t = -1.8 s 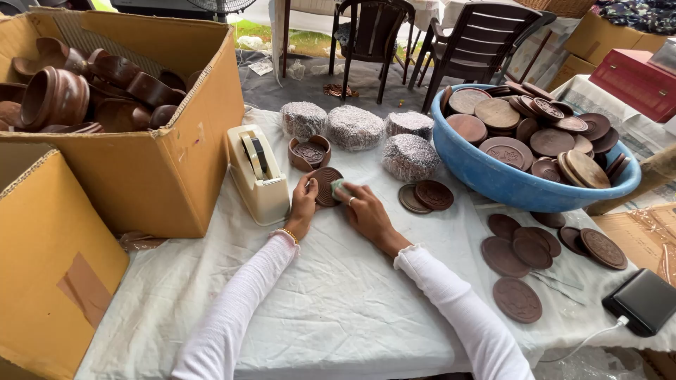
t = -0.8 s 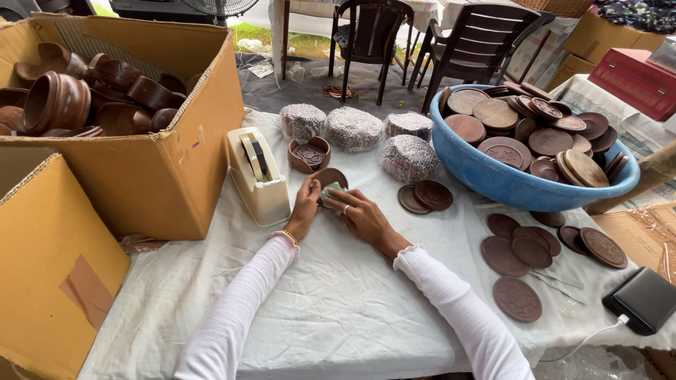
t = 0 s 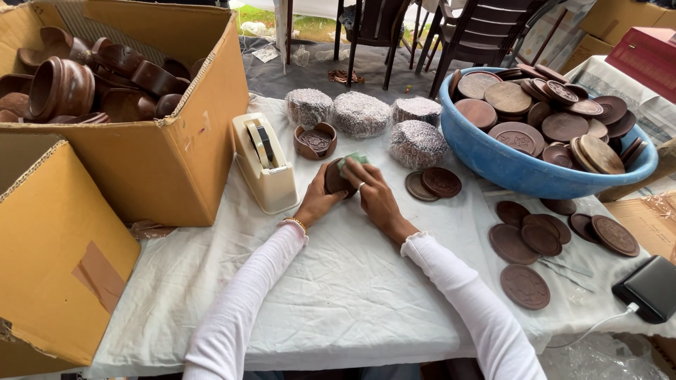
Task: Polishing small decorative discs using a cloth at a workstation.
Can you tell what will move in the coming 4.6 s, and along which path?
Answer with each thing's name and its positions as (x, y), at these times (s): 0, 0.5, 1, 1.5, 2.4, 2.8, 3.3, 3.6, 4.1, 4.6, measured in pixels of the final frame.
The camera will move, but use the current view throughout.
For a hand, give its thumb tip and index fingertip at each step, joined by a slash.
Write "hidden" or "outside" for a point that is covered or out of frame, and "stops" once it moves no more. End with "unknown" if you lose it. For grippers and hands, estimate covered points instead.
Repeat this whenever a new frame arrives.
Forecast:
right hand: (364, 188)/(342, 167) (353, 195)/(331, 183) (360, 191)/(338, 166) (350, 197)/(331, 184) (358, 186)/(341, 164) (360, 188)/(336, 169) (364, 188)/(343, 164) (362, 191)/(340, 166) (358, 185)/(339, 168) (353, 192)/(330, 177)

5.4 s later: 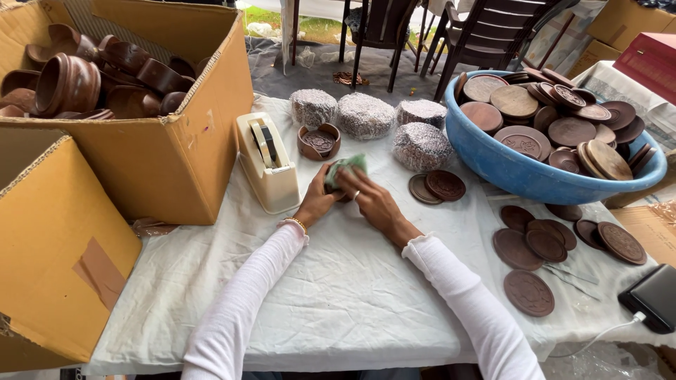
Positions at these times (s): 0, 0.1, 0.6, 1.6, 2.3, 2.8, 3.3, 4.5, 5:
left hand: (345, 191)/(340, 164) (344, 188)/(338, 162) (344, 190)/(338, 165) (334, 173)/(335, 157) (330, 167)/(330, 150) (329, 165)/(330, 149) (332, 169)/(334, 153) (330, 169)/(332, 163) (323, 162)/(330, 162)
right hand: (363, 192)/(340, 172) (361, 189)/(346, 161) (357, 193)/(333, 173) (360, 190)/(342, 167) (360, 195)/(344, 173) (359, 195)/(343, 173) (359, 193)/(344, 170) (356, 194)/(346, 176) (347, 198)/(337, 187)

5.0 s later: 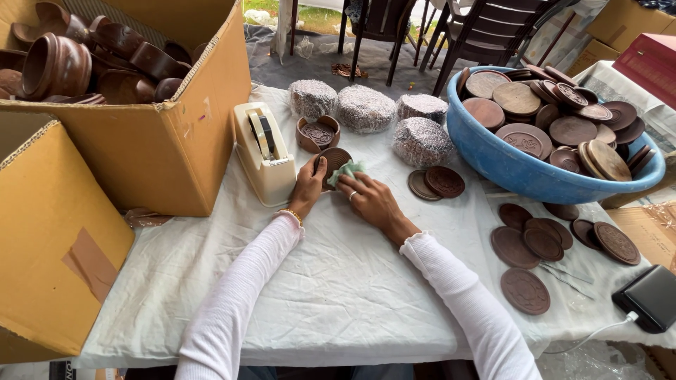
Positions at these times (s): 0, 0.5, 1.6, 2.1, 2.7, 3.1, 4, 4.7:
green polishing cloth: (345, 172) (350, 168) (351, 163) (350, 166) (340, 170) (354, 160) (358, 153) (358, 160)
brown wooden coaster with concentric rings: (334, 168) (333, 170) (338, 175) (337, 177) (333, 170) (341, 175) (343, 179) (342, 184)
left hand: (324, 156)/(331, 157) (323, 157)/(330, 160) (324, 158)/(333, 167) (325, 158)/(333, 164) (319, 157)/(334, 155) (349, 199)/(341, 152) (347, 199)/(346, 172) (345, 199)/(346, 185)
right hand: (347, 193)/(337, 182) (354, 190)/(345, 173) (358, 188)/(345, 164) (357, 190)/(342, 161) (355, 206)/(324, 186) (357, 190)/(344, 161) (365, 186)/(336, 163) (358, 184)/(336, 165)

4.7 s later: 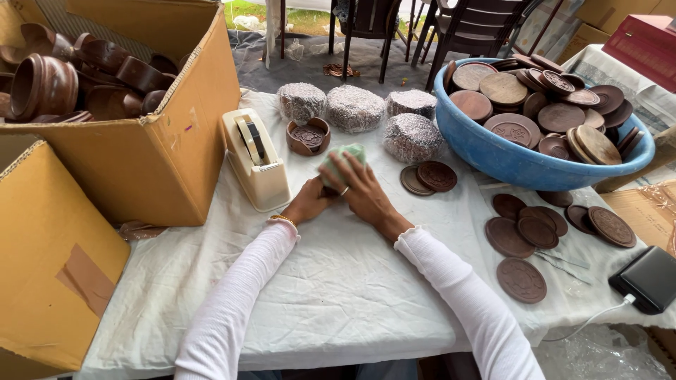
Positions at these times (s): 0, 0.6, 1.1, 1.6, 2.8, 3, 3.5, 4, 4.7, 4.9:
green polishing cloth: (344, 159) (350, 172) (348, 171) (347, 170) (348, 169) (347, 170) (339, 173) stops
brown wooden coaster with concentric rings: (332, 185) (337, 181) (334, 179) (333, 178) (334, 180) (333, 180) (329, 180) (329, 171) (310, 123) (317, 124)
left hand: (335, 199)/(336, 185) (341, 193)/(341, 175) (343, 192)/(341, 172) (344, 192)/(341, 172) (341, 186)/(334, 171) (342, 185)/(336, 172) (337, 188)/(338, 174) (336, 175)/(327, 161) (319, 126)/(289, 118) (317, 129)/(299, 120)
right hand: (346, 183)/(322, 166) (356, 177)/(350, 150) (354, 176)/(352, 150) (349, 175)/(348, 149) (349, 175)/(349, 154) (347, 176)/(350, 154) (341, 179)/(340, 157) (350, 177)/(359, 169) (347, 179)/(354, 171) (347, 180)/(354, 173)

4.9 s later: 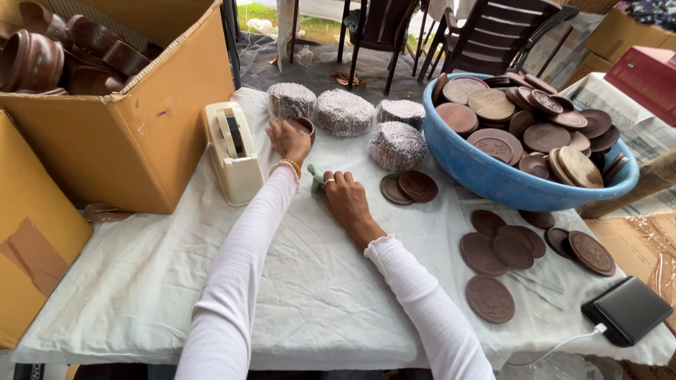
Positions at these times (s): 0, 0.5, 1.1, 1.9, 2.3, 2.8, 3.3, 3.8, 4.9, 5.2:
green polishing cloth: (317, 179) (318, 179) (318, 179) (317, 179) (317, 178) (320, 175) (323, 178) (371, 162) (365, 159) (357, 158)
dark reddish-brown carved wooden coaster: (417, 186) (417, 186) (417, 186) (417, 186) (417, 186) (417, 186) (429, 183) (341, 151) (362, 176) (361, 176)
left hand: (302, 132)/(286, 122) (290, 142)/(293, 127) (308, 147)/(292, 116) (302, 152)/(293, 113) (303, 156)/(294, 117) (416, 193)/(409, 162) (430, 185)/(424, 184) (327, 145)/(333, 146) (363, 188)/(352, 175) (354, 189)/(349, 182)
right hand: (322, 186)/(330, 179) (324, 186)/(330, 178) (325, 185)/(330, 177) (326, 183)/(329, 175) (325, 184)/(330, 175) (332, 189)/(334, 182) (330, 184)/(336, 175) (372, 163)/(381, 154) (377, 163)/(372, 154) (352, 178)/(346, 158)

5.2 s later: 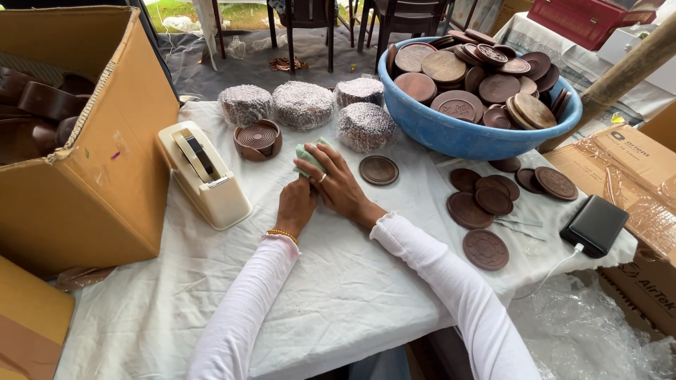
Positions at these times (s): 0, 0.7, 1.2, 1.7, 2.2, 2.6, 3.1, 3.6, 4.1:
right hand: (308, 178)/(297, 159) (327, 156)/(320, 141) (323, 156)/(315, 140) (311, 170)/(303, 152) (319, 173)/(310, 157) (316, 161)/(313, 146) (299, 190)/(288, 171) (322, 160)/(316, 147) (326, 155)/(320, 149)

